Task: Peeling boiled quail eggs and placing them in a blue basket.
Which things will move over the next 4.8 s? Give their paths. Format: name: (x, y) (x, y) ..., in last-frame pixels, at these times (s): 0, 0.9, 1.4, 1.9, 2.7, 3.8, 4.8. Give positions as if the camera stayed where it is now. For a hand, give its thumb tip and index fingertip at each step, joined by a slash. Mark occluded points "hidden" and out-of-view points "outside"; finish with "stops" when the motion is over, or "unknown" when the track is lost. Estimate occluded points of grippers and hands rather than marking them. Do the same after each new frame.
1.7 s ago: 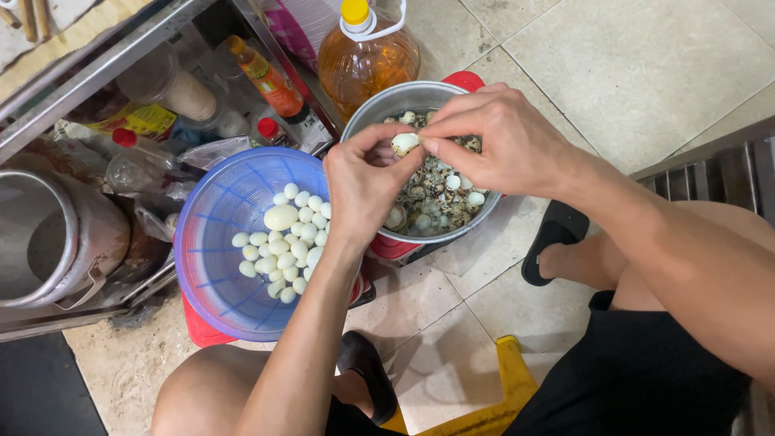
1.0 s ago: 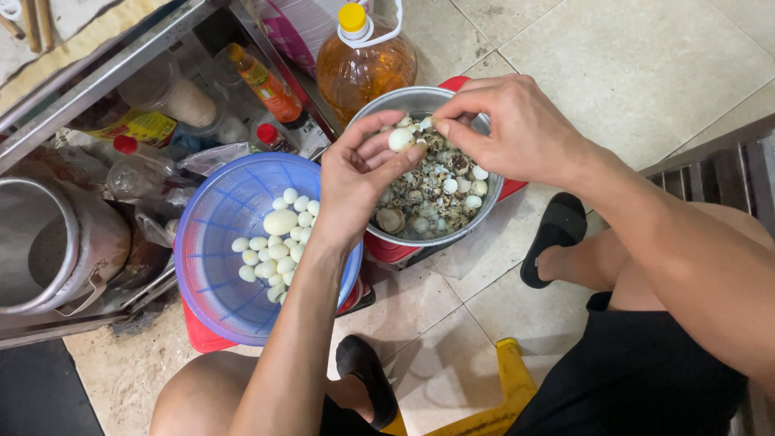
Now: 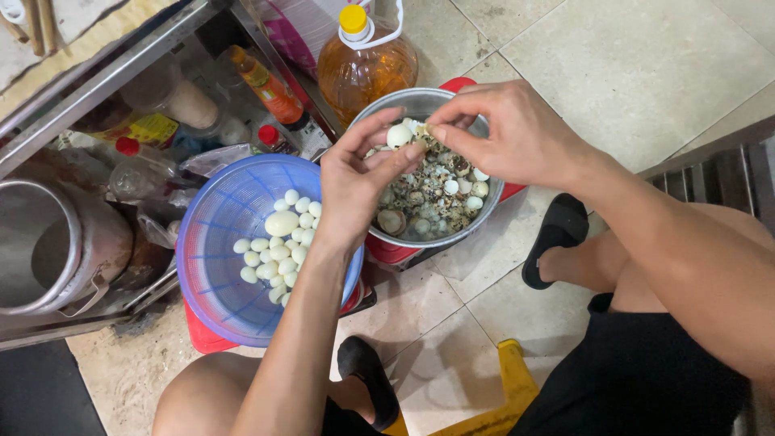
left hand: (412, 152)/(400, 114) (415, 151)/(406, 122) (420, 154)/(410, 136) (424, 154)/(412, 134) (409, 153)/(400, 117) (389, 136)/(399, 120) (399, 141)/(406, 121)
right hand: (439, 135)/(435, 125) (431, 146)/(425, 131) (431, 154)/(426, 139) (438, 154)/(433, 141) (456, 136)/(444, 125) (432, 147)/(425, 128) (435, 141)/(432, 126)

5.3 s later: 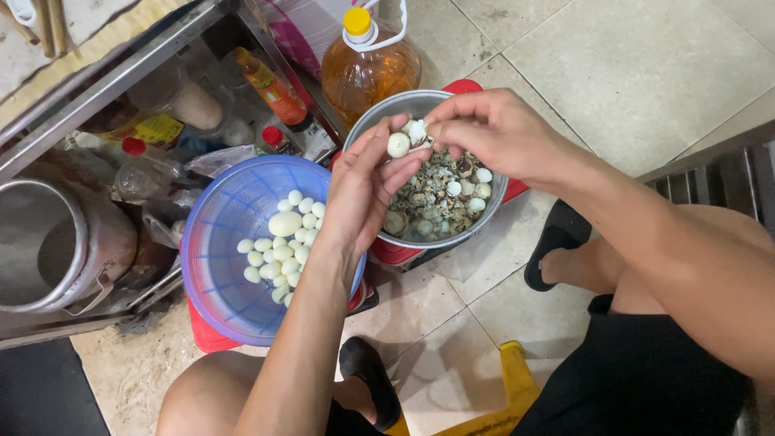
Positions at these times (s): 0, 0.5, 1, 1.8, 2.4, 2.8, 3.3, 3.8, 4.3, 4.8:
quail egg: (398, 144) (396, 162) (393, 178) hidden hidden hidden hidden hidden hidden hidden
quail egg: hidden hidden hidden (453, 149) (417, 145) (425, 149) (416, 153) (422, 151) (423, 145) (424, 144)
left hand: (381, 133)/(400, 117) (431, 227)/(423, 211) (409, 185)/(394, 166) (386, 175)/(380, 166) (400, 140)/(416, 130) (404, 141)/(422, 129) (401, 137)/(414, 145) (402, 145)/(417, 133) (406, 149)/(411, 132) (409, 152)/(414, 130)
right hand: (441, 131)/(425, 132) (462, 205)/(468, 204) (462, 141)/(439, 135) (453, 164)/(442, 141) (430, 153)/(421, 130) (437, 134)/(433, 129) (439, 147)/(432, 139) (454, 133)/(448, 127) (446, 145)/(441, 135) (448, 147)/(441, 134)

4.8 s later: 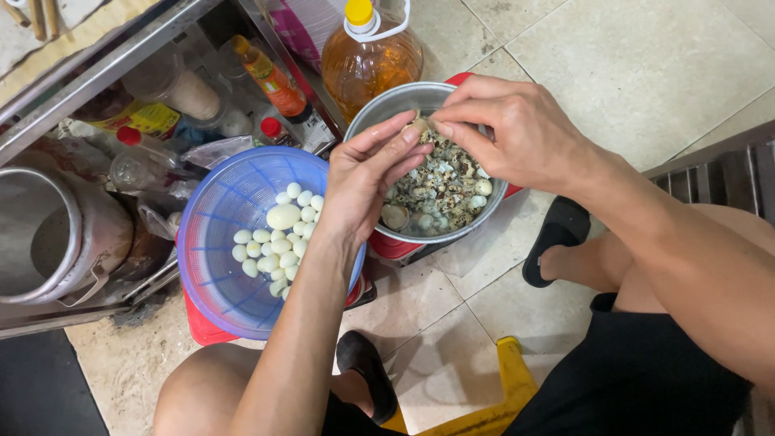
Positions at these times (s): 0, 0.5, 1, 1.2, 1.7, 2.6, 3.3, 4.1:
quail egg: (421, 128) (419, 128) (421, 131) (418, 135) (403, 137) (415, 143) stops
left hand: (406, 137)/(412, 115) (406, 139)/(411, 115) (407, 140)/(412, 117) (407, 142)/(412, 119) (419, 149)/(411, 121) (429, 153)/(421, 130) stops
right hand: (446, 132)/(439, 118) (445, 134)/(440, 120) (448, 136)/(444, 122) (453, 127)/(449, 120) (450, 142)/(444, 127) (446, 143)/(437, 131) (437, 147)/(434, 135) (445, 142)/(441, 134)

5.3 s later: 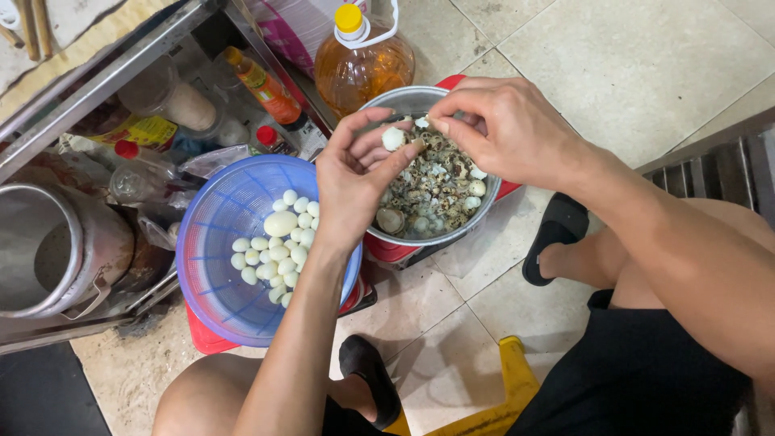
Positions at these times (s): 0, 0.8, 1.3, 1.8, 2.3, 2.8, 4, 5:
quail egg: (394, 138) (398, 146) (400, 149) (392, 140) (402, 148) (400, 147) (401, 144) (379, 128)
left hand: (410, 151)/(391, 113) (416, 152)/(403, 136) (417, 156)/(405, 139) (413, 152)/(399, 120) (418, 155)/(406, 123) (419, 158)/(408, 128) (416, 154)/(403, 128) (385, 142)/(382, 108)
right hand: (442, 127)/(440, 119) (425, 150)/(419, 139) (427, 149)/(424, 141) (438, 134)/(432, 123) (426, 148)/(422, 136) (427, 151)/(420, 134) (417, 150)/(406, 123) (442, 131)/(426, 113)

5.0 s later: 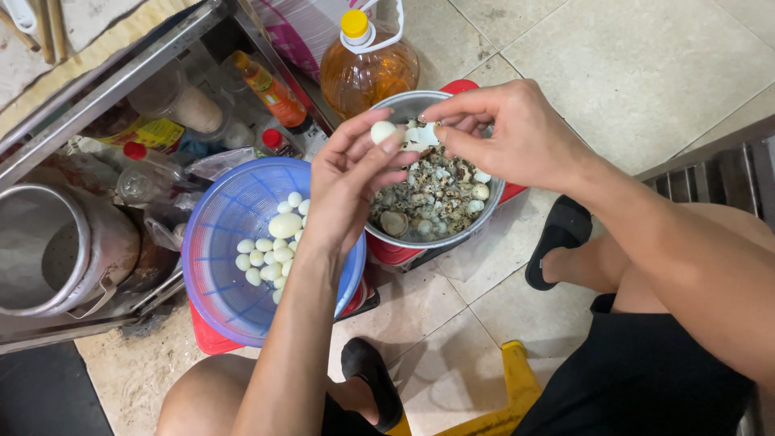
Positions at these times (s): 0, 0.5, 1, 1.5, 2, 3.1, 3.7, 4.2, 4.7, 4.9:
quail egg: (383, 132) (361, 141) (355, 184) (274, 214) hidden hidden hidden hidden hidden hidden
peeled white quail egg: hidden hidden hidden hidden hidden (325, 205) (440, 116) (431, 118) (420, 121) (327, 209)
left hand: (388, 145)/(386, 112) (349, 123)/(375, 131) (370, 189)/(362, 176) (282, 203)/(273, 197) (418, 152)/(432, 154) (525, 159)/(509, 133) (451, 201)/(451, 185) (443, 194)/(445, 185) (472, 189)/(467, 172) (479, 175)/(469, 150)
right hand: (444, 135)/(429, 118) (452, 139)/(445, 121) (474, 199)/(468, 201) (466, 209)/(471, 193) (437, 169)/(430, 146) (331, 209)/(323, 200) (436, 130)/(441, 106) (482, 139)/(480, 131) (415, 140)/(417, 113) (331, 225)/(322, 206)

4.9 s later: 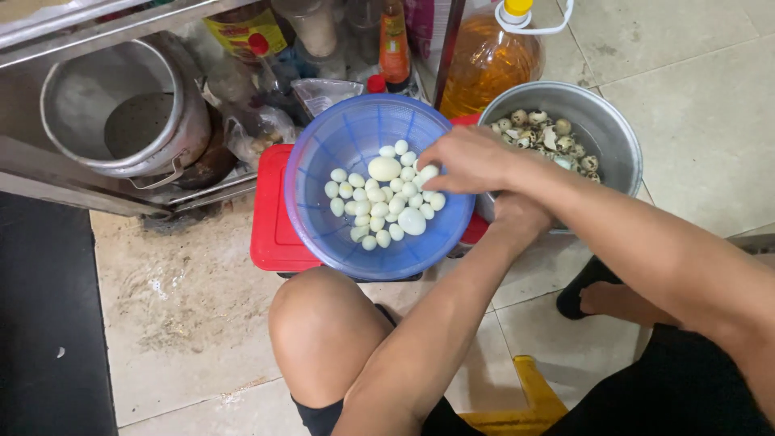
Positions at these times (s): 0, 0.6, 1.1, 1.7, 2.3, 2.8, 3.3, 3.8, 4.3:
speckled quail egg: hidden (588, 117) (585, 130) (589, 126) (582, 128) (584, 124) (580, 125) (578, 129) (593, 118)
left hand: (556, 197)/(551, 172) (578, 103)/(584, 105) (590, 93)/(569, 133) (590, 90)/(566, 136) (589, 96)/(578, 126) (588, 99)/(570, 126) (584, 101)/(573, 126) (588, 107)/(570, 129) (578, 111)/(578, 106)
right hand: (429, 189)/(423, 169) (614, 111)/(611, 100) (605, 122)/(599, 117) (621, 126)/(622, 114) (635, 114)/(633, 104) (615, 130)/(615, 118) (629, 123)/(625, 112) (624, 127)/(624, 118) (631, 126)/(626, 112)

